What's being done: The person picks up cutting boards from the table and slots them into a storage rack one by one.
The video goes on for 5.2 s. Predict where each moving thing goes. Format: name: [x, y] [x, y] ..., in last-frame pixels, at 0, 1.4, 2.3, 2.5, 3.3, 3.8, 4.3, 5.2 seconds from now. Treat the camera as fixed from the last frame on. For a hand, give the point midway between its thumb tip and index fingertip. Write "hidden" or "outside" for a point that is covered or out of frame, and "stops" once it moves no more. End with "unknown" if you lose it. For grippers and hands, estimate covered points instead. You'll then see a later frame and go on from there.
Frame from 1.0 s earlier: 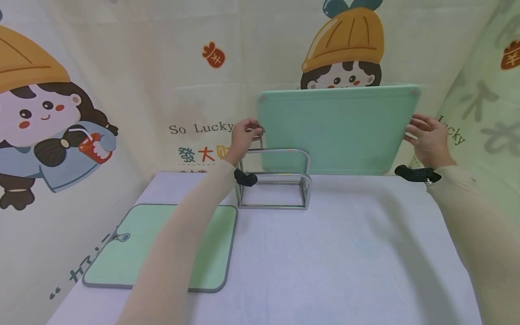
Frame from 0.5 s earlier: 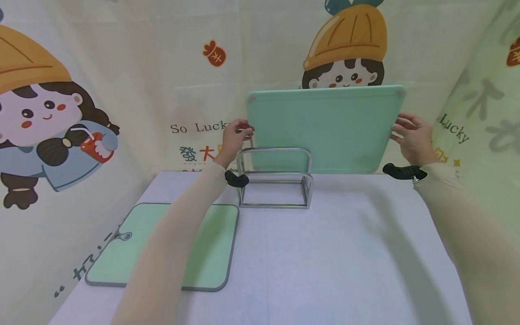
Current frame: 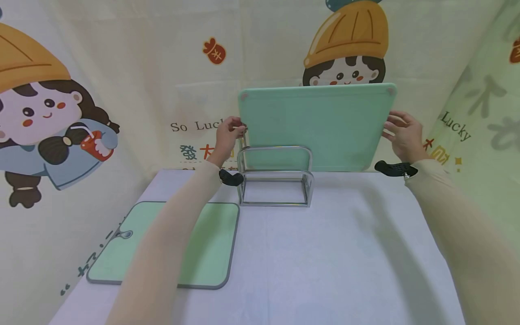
plain mint green cutting board: [314, 128] [293, 129] [283, 131] [282, 131] [278, 135] [277, 137] stops
left hand: [244, 123] [224, 123] [214, 123] [213, 124] [211, 128] [211, 131] stops
right hand: [387, 113] [366, 115] [353, 116] [351, 117] [346, 121] [345, 124] stops

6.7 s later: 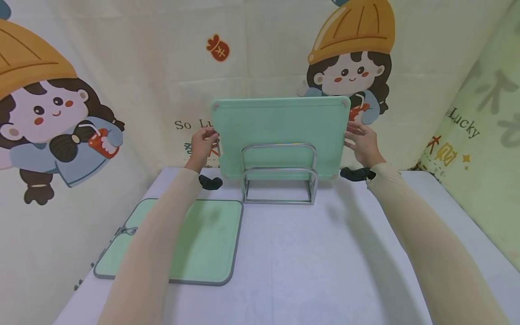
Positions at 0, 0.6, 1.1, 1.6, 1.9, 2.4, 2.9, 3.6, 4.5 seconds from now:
left hand: [216, 131] [213, 128] [211, 131] [210, 132] [207, 134] [209, 140] [214, 145] [226, 155] [229, 168]
right hand: [347, 124] [348, 123] [349, 124] [352, 126] [355, 128] [355, 133] [350, 138] [336, 147] [308, 166]

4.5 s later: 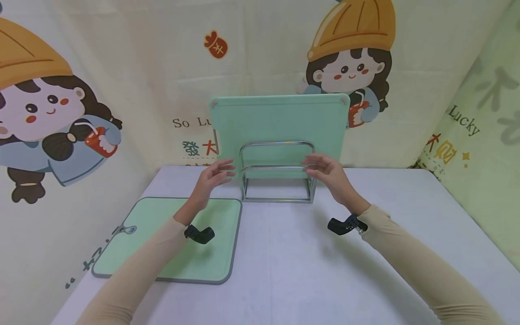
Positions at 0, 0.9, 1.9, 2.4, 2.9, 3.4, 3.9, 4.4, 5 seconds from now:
left hand: [228, 166] [203, 172] [179, 180] [167, 184] [156, 185] [148, 187] [141, 192] [132, 196] [122, 202]
right hand: [306, 165] [278, 179] [255, 191] [249, 196] [245, 199] [242, 203] [241, 207] [239, 209] [239, 211]

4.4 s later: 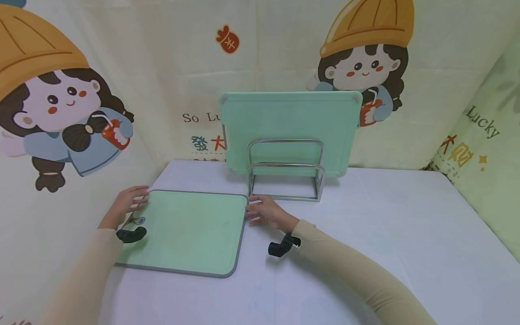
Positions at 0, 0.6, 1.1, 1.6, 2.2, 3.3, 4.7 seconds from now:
left hand: [143, 189] [133, 194] [131, 199] [131, 200] [131, 203] [134, 203] unknown
right hand: [246, 205] [246, 207] [248, 213] [247, 212] [244, 215] [243, 216] [243, 212]

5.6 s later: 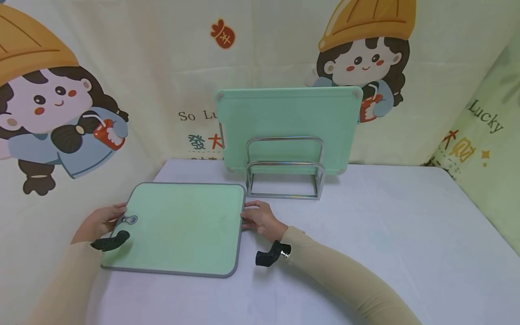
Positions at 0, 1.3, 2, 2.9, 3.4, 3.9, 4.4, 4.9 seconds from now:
gray-rimmed green cutting board: [175, 227] [179, 207] [180, 207] [172, 199] [164, 185] [159, 173] [157, 161] [160, 158]
left hand: [119, 209] [110, 192] [110, 194] unknown
right hand: [240, 211] [242, 189] [243, 191] [238, 182] [234, 163] [232, 150] [233, 138] [238, 135]

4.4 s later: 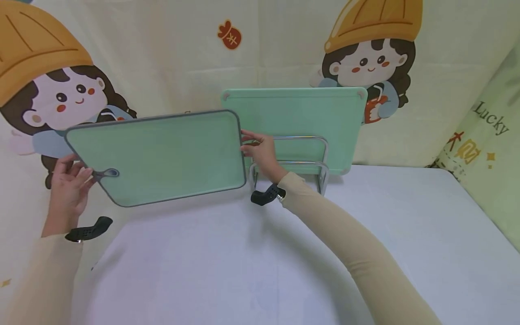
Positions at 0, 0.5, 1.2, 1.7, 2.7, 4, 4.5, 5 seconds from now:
gray-rimmed green cutting board: [164, 160] [167, 156] [175, 151] [185, 148] [209, 142] [230, 139] [237, 137] [244, 137]
left hand: [80, 159] [83, 157] [95, 150] [110, 146] [135, 137] [158, 132] [166, 131] [174, 131]
right hand: [239, 138] [243, 135] [250, 132] [260, 130] [280, 127] [300, 124] [307, 123] [316, 124]

